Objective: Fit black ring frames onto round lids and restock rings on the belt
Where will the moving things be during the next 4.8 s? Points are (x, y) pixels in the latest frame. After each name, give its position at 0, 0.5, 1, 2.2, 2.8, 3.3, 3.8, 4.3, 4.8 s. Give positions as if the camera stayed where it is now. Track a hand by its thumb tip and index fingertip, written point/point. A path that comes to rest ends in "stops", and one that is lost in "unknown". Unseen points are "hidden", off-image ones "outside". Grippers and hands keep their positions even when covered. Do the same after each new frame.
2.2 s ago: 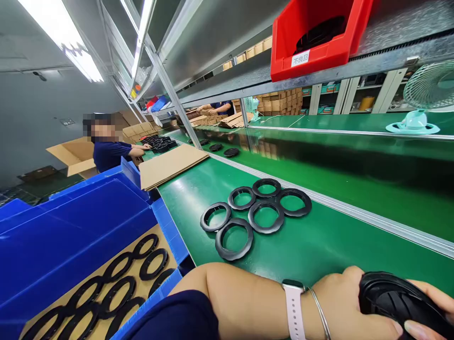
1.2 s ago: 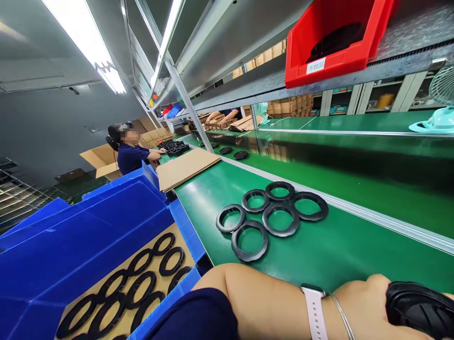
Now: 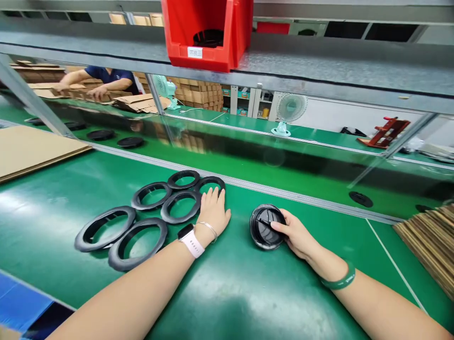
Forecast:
round black lid with frame: (267, 227) (282, 205) (275, 172) (262, 172) stops
black ring frame: (210, 187) (261, 231) (268, 234) (261, 217) (261, 218) (263, 219) (266, 220) (264, 229) (260, 228)
round black lid disc: (360, 198) (360, 198) (360, 198) (286, 202) (264, 216) (264, 220) (267, 220) (267, 231) (262, 231)
left hand: (227, 209)/(224, 190) (238, 237)/(256, 234) (258, 235)/(259, 238) (261, 234)/(249, 220) (260, 240)/(250, 220) (260, 242)/(254, 223) (262, 242)/(253, 224) (265, 254)/(255, 225) (262, 254)/(254, 226)
right hand: (271, 223)/(270, 214) (292, 201)/(284, 200) (273, 172)/(274, 172) (283, 200)/(279, 201) (269, 224)/(262, 221) (267, 225)/(262, 224) (267, 223)/(263, 225) unknown

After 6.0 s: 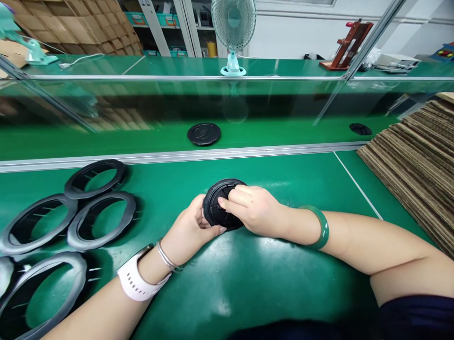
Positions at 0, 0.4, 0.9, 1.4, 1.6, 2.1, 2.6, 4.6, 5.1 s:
black ring frame: (226, 204) (228, 204) (225, 204) (230, 205) (229, 204) (225, 204) (222, 209) (261, 130) (261, 130)
round black lid disc: (227, 205) (229, 205) (226, 205) (230, 206) (230, 205) (226, 204) (222, 209) (261, 130) (261, 130)
black ring frame: (102, 219) (102, 219) (102, 219) (102, 219) (102, 219) (102, 219) (102, 219) (189, 206) (249, 264)
round black lid disc: (360, 129) (360, 129) (360, 129) (360, 129) (360, 129) (360, 129) (360, 129) (330, 122) (229, 188)
left hand: (228, 228)/(216, 203) (230, 227)/(218, 203) (230, 227)/(220, 203) (231, 228)/(220, 207) (230, 228)/(219, 205) (230, 228)/(214, 201) (223, 209)/(214, 200) (196, 226)/(205, 206) (205, 252)/(245, 251)
right hand: (228, 207)/(222, 204) (232, 208)/(224, 204) (232, 206)/(223, 203) (233, 211)/(222, 203) (232, 208)/(223, 202) (233, 187)/(229, 181) (227, 194)/(235, 193) (326, 115)/(324, 127) (233, 185)/(229, 182)

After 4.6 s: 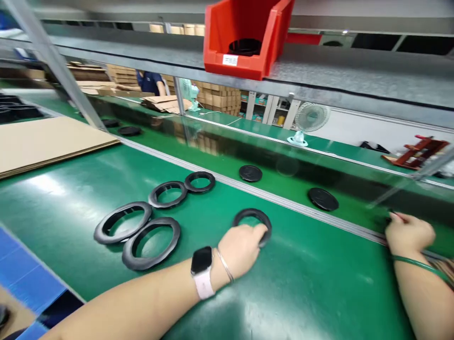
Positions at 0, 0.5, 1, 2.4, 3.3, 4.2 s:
black ring frame: (252, 228) (292, 308) (283, 246) (276, 237) (271, 240) (272, 243)
round black lid disc: (394, 215) (283, 227) (293, 222) (280, 238) (273, 240) (274, 243)
left hand: (251, 246)/(260, 234) (257, 272)/(289, 294) (279, 260)/(273, 253) (280, 263)/(267, 236) (280, 255)/(268, 229) (275, 239)/(267, 234)
right hand: (388, 207)/(385, 216) (282, 228)/(280, 224) (293, 222)/(294, 222) (284, 242)/(281, 243) (280, 230)/(283, 232) (273, 246)/(278, 231)

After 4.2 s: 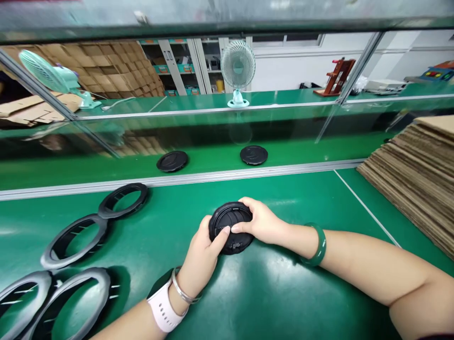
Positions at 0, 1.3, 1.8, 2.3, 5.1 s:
black ring frame: (231, 228) hidden hidden (270, 155) (270, 155)
round black lid disc: (232, 228) hidden hidden (270, 155) (270, 155)

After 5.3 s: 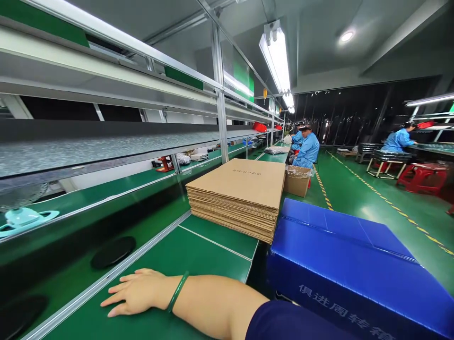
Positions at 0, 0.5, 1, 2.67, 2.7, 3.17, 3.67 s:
right hand: (108, 319)/(102, 306) (116, 315)/(111, 303) (121, 307)/(113, 306) unknown

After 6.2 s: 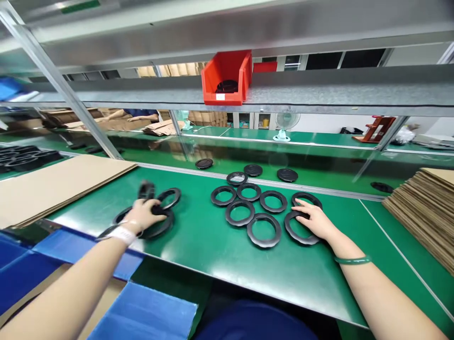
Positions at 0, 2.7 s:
bunch of black ring frames: (145, 213) (202, 189)
left hand: (160, 214)/(155, 204) (29, 322)/(12, 323)

